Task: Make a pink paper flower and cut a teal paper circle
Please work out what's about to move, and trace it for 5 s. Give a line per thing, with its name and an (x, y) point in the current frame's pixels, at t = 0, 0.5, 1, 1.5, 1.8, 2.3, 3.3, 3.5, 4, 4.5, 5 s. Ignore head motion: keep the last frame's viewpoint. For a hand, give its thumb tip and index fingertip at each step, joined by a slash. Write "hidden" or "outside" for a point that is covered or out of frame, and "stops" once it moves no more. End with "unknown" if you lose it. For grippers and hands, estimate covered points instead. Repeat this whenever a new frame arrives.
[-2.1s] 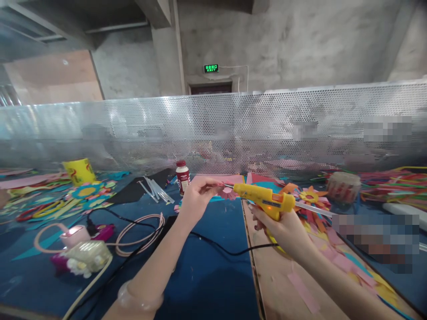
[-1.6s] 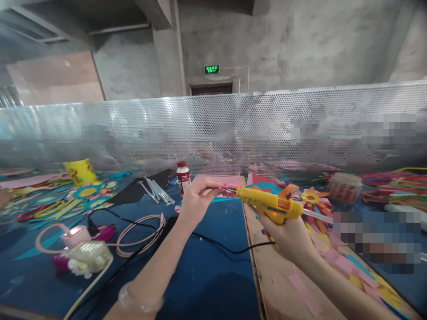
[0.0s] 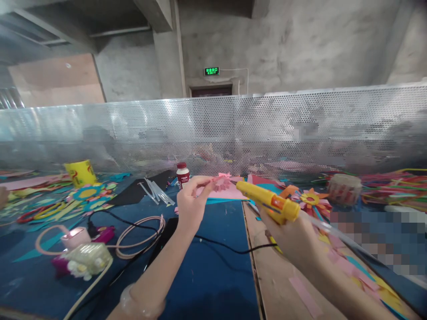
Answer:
yellow hot glue gun: (272, 204) (228, 198) (165, 206) (123, 211) stops
pink paper flower ring: (222, 182) (228, 183) (233, 200) (211, 180) (232, 193) (250, 223) (252, 226) (252, 226) (252, 228) (252, 230) (251, 221)
left hand: (214, 183)/(214, 182) (216, 186)/(216, 184) (222, 200)/(224, 196) (204, 179)/(204, 177) (226, 190)/(226, 188) (245, 217)/(245, 219) (247, 221)/(248, 222) (249, 221)/(250, 222) (247, 221)/(250, 222) (247, 222)/(251, 223) (249, 223)/(249, 217)
right hand: (260, 210)/(267, 217) (225, 196)/(225, 202) unknown

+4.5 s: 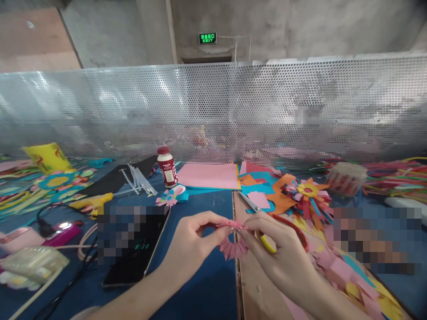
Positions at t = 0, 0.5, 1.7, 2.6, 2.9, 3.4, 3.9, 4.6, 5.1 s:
pink paper flower ring: (234, 238) (235, 223) (242, 235) (232, 221) (224, 212) (218, 209) (208, 207) (211, 214) (232, 276)
scissors with yellow and red handles: (262, 220) (262, 220) (262, 220) (262, 220) (264, 220) (265, 223) (266, 216) (258, 220) (249, 205)
left hand: (230, 228)/(235, 228) (233, 228)/(234, 218) (238, 240)/(235, 247) (229, 221)/(223, 231) (221, 212)/(214, 222) (216, 208)/(211, 217) (215, 205)/(215, 205) (215, 209)/(222, 214) (241, 278)/(244, 266)
right hand: (244, 231)/(243, 243) (244, 219)/(243, 226) (246, 227)/(252, 240) (247, 218)/(244, 210) (270, 228)/(280, 233) (276, 228)/(279, 227) (277, 238)/(267, 224) (270, 254)/(257, 233) (260, 243)/(265, 209)

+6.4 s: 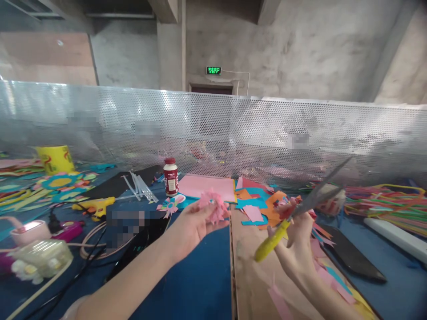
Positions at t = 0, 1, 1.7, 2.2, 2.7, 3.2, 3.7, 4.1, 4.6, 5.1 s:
pink paper flower ring: (214, 207) (220, 218) (221, 222) (223, 225) (234, 232) (240, 237) (240, 242) (236, 229) (217, 207) (224, 218)
scissors with yellow and red handles: (296, 212) (249, 242) (252, 246) (260, 249) (273, 240) (272, 243) (272, 244) (273, 232) (251, 238) (248, 240)
left hand: (219, 206)/(225, 208) (225, 210)/(227, 210) (222, 212)/(224, 216) (223, 216)/(223, 221) (239, 225)/(231, 233) (244, 231)/(241, 233) (241, 228)/(239, 237) (238, 222)/(238, 216) (216, 201)/(213, 199) (222, 209)/(217, 211)
right hand: (267, 227)/(284, 206) (242, 267)/(240, 253) (248, 272)/(243, 259) (248, 260)/(246, 248) (249, 242)/(255, 232) (249, 237)/(251, 232) (249, 236)/(254, 237) (252, 234)/(258, 234) (244, 255)/(250, 253) (243, 255)/(249, 255)

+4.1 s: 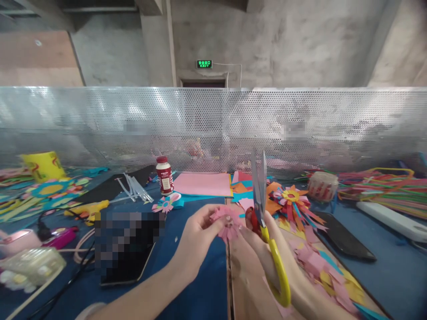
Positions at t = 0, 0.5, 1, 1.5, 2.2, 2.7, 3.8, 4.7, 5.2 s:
pink paper flower ring: (227, 223) (206, 203) (213, 213) (216, 215) (213, 216) (214, 220) (215, 219) (212, 216) (207, 211)
scissors with yellow and red handles: (262, 223) (243, 230) (241, 233) (242, 233) (243, 235) stops
left hand: (228, 216)/(229, 209) (205, 197)/(202, 194) (211, 204)/(206, 207) (212, 207)/(208, 214) (209, 207)/(201, 213) (213, 210)/(203, 218) (213, 209)/(206, 214) (212, 204)/(209, 207) (208, 201)/(207, 200)
right hand: (243, 226)/(250, 226) (237, 247)/(242, 245) (236, 247)/(241, 247) (235, 249)/(241, 247) (238, 253)/(245, 252) (239, 250)/(245, 251) (242, 251)/(248, 254) (246, 252)/(251, 255) (242, 249)/(249, 255)

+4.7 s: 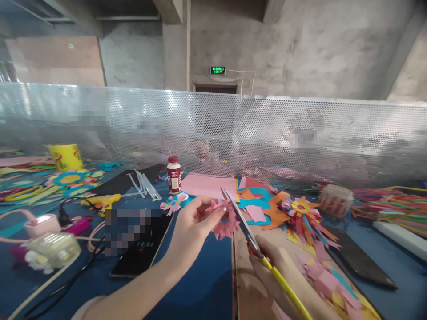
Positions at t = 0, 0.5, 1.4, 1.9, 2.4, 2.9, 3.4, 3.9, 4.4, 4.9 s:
pink paper flower ring: (223, 219) (219, 214) (216, 217) (217, 217) (217, 217) (216, 216) (216, 215) (216, 212) (217, 210) (222, 218)
scissors with yellow and red handles: (254, 244) (254, 243) (254, 242) (253, 242) (252, 242) (253, 242) (254, 244) (254, 244) (261, 245) (264, 242)
left hand: (225, 207)/(221, 210) (220, 204)/(219, 203) (224, 209)/(222, 206) (225, 209)/(220, 209) (225, 209)/(221, 209) (225, 209)/(217, 200) (224, 208)/(219, 201) (225, 206)/(217, 197) (224, 204)/(219, 201) (232, 213)/(228, 220)
right hand: (254, 260)/(260, 263) (251, 256)/(257, 263) (254, 257)/(266, 265) (256, 257)/(263, 265) (258, 255)/(259, 265) (256, 255)/(260, 266) (257, 259)/(264, 273) (254, 257)/(259, 268) (257, 252)/(263, 271) (263, 259)/(265, 265)

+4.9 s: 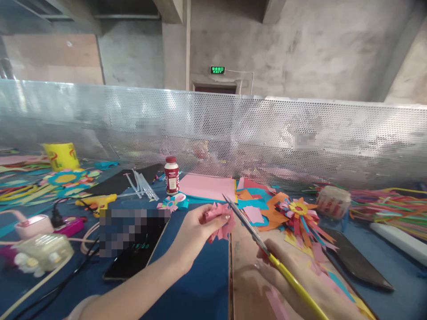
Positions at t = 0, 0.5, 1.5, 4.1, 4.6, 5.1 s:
pink paper flower ring: (219, 220) (222, 227) (224, 230) (213, 218) (216, 226) (219, 228)
scissors with yellow and red handles: (262, 244) (262, 253) (262, 255) (273, 252) hidden hidden
left hand: (229, 215)/(225, 223) (232, 223)/(228, 230) (234, 222)/(229, 235) (221, 211)/(220, 221) (224, 216)/(225, 223) (229, 224)/(223, 232)
right hand: (260, 262)/(262, 269) (262, 265)/(270, 278) (264, 264)/(272, 283) (284, 241)/(288, 314) unknown

